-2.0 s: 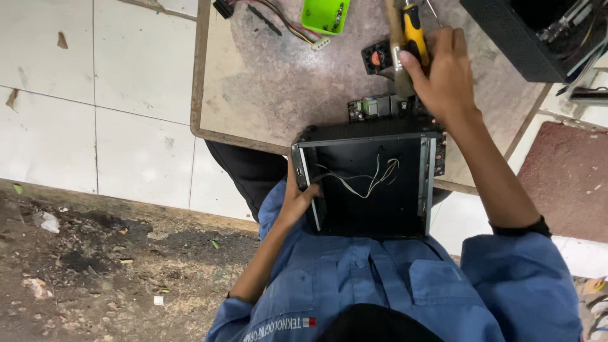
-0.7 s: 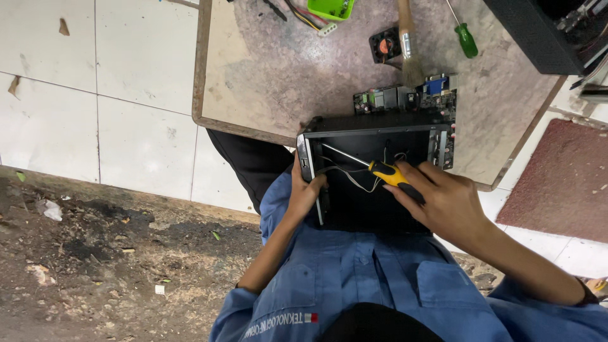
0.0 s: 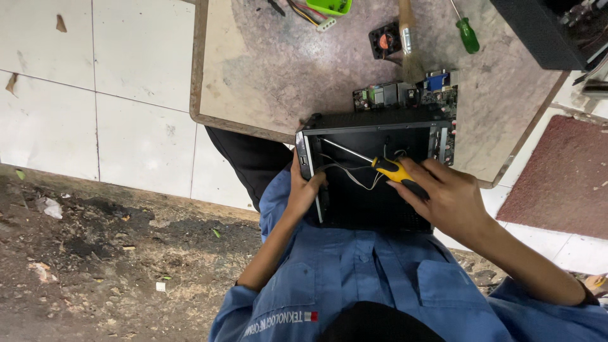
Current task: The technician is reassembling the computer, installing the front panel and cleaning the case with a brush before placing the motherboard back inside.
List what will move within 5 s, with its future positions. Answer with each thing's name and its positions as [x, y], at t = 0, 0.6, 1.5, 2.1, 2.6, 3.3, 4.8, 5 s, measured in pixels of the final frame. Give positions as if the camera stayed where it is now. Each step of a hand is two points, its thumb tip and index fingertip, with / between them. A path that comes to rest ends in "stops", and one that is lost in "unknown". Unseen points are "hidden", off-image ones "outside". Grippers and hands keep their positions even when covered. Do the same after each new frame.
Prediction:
yellow and black screwdriver: [388, 168] [373, 198] [373, 196] [373, 195] [371, 195] [367, 189] [367, 192] [374, 184]
left hand: [322, 182]/[310, 143] [320, 184]/[311, 147] [319, 184]/[314, 157] [319, 183]/[314, 154] [321, 186]/[316, 153] [324, 185]/[315, 150] stops
right hand: [398, 187]/[402, 169] [375, 215]/[382, 201] [375, 209]/[382, 198] [376, 208]/[382, 198] [372, 210]/[381, 196] [379, 201]/[370, 204] [369, 210]/[375, 194] [379, 201]/[384, 183]

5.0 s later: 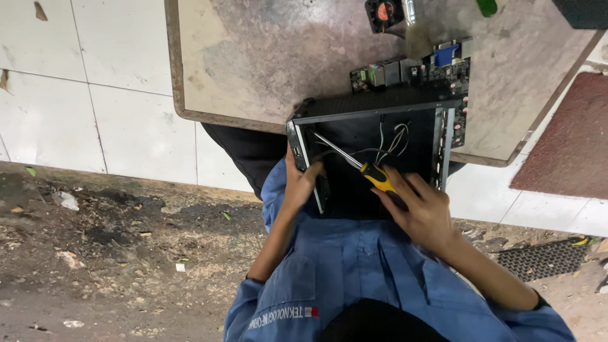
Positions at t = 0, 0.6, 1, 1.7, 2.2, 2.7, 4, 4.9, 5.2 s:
yellow and black screwdriver: [375, 177] [380, 155] [382, 149] [381, 147] [381, 149] [377, 140] [380, 145] [376, 155] [385, 150]
left hand: [318, 172]/[309, 138] [316, 173]/[311, 146] [316, 172]/[311, 150] [313, 170]/[303, 143] [313, 170]/[306, 149] [312, 173]/[305, 148] [320, 159]/[310, 141] [310, 148]/[288, 137] [308, 147]/[288, 138]
right hand: [381, 194]/[386, 176] [391, 173]/[391, 151] [389, 145]/[398, 154] [389, 173]/[402, 148] [396, 187]/[405, 144] [394, 146]/[389, 142] [402, 148]/[401, 152] [386, 162]/[389, 172] [404, 179]/[403, 145]

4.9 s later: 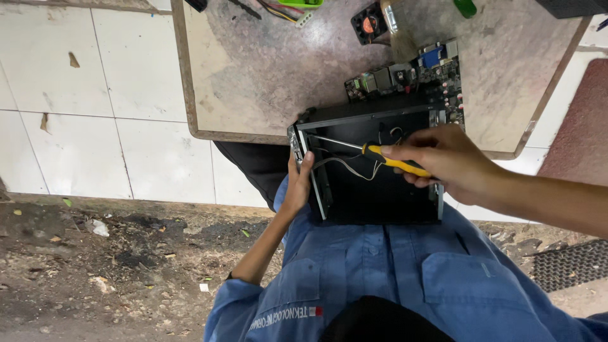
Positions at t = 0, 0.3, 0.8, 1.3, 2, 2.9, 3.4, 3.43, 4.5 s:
yellow and black screwdriver: [376, 152] [386, 147] [378, 145] [378, 157] [380, 144] [384, 160] [379, 155] [378, 155] [388, 149]
left hand: [316, 153]/[296, 146] [314, 153]/[296, 148] [311, 161]/[302, 146] [312, 158]/[301, 145] [325, 177]/[313, 146] [309, 160]/[288, 128] [317, 177]/[296, 121] [316, 176]/[296, 120] [314, 176]/[289, 121]
right hand: [385, 157]/[391, 168] [407, 173]/[402, 141] [392, 157]/[394, 140] [379, 177]/[398, 169] [392, 164]/[395, 143] [395, 181]/[402, 161] [401, 156]/[395, 156] [399, 158]/[394, 156] [403, 136]/[408, 170]

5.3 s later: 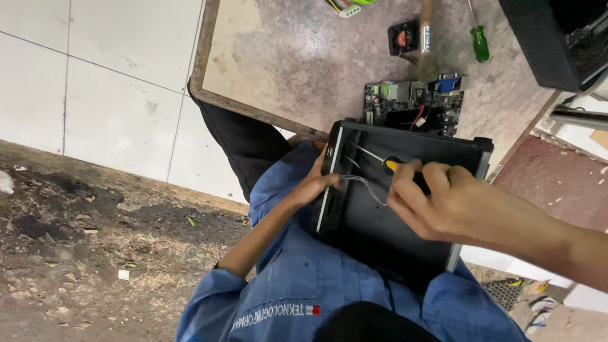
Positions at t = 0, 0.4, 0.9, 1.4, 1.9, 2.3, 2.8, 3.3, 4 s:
yellow and black screwdriver: [393, 166] [374, 168] [392, 167] [395, 177] [384, 154] [395, 169] [397, 167] [414, 171] [390, 163]
left hand: [339, 188]/[345, 162] [340, 190]/[349, 164] [338, 187]/[340, 135] [340, 188]/[340, 135] [343, 191]/[341, 140] [342, 194]/[344, 139] [341, 193]/[344, 139] [344, 177]/[333, 128] [343, 157]/[334, 146]
right hand: [420, 179]/[417, 176] [386, 183]/[386, 180] [391, 190]/[412, 169] [413, 172]/[408, 210] [407, 156]/[413, 165] [422, 176]/[414, 168] [405, 175]/[412, 193] [421, 211]/[434, 175] [420, 176]/[400, 166]

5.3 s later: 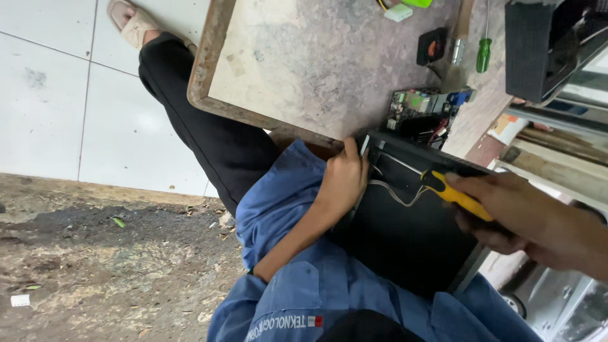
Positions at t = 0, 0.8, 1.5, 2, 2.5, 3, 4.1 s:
yellow and black screwdriver: [438, 182] [436, 194] [433, 195] [436, 191] [429, 195] [440, 187] [425, 190]
right hand: [446, 179]/[454, 220] [449, 217]/[461, 195] [443, 229]/[464, 207] [486, 198]/[481, 192] [448, 210]/[459, 215] [469, 220]/[473, 175] [449, 201]/[451, 220]

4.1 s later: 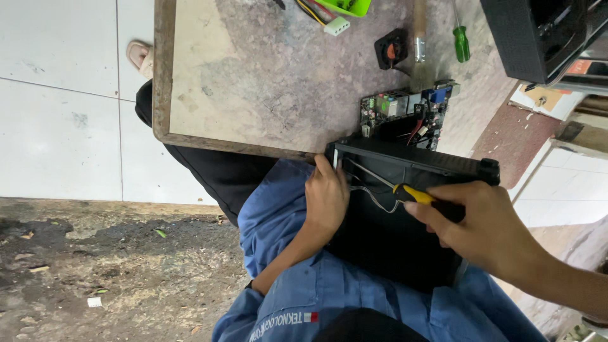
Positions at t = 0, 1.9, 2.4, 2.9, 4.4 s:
black open computer case: [407, 211] [270, 199] [236, 147] [271, 159] [364, 137]
yellow and black screwdriver: [409, 195] outside outside stops
motherboard with red cable: [405, 118] [405, 118] [397, 135] [400, 139] [459, 185]
left hand: [339, 172]/[332, 175] [246, 204]/[263, 171] [220, 214]/[208, 189] [254, 222]/[212, 201] [390, 151]/[371, 122]
right hand: [412, 210]/[419, 229] [490, 138]/[505, 120] [409, 179]/[398, 181] [412, 183]/[407, 186] [476, 229]/[479, 199]

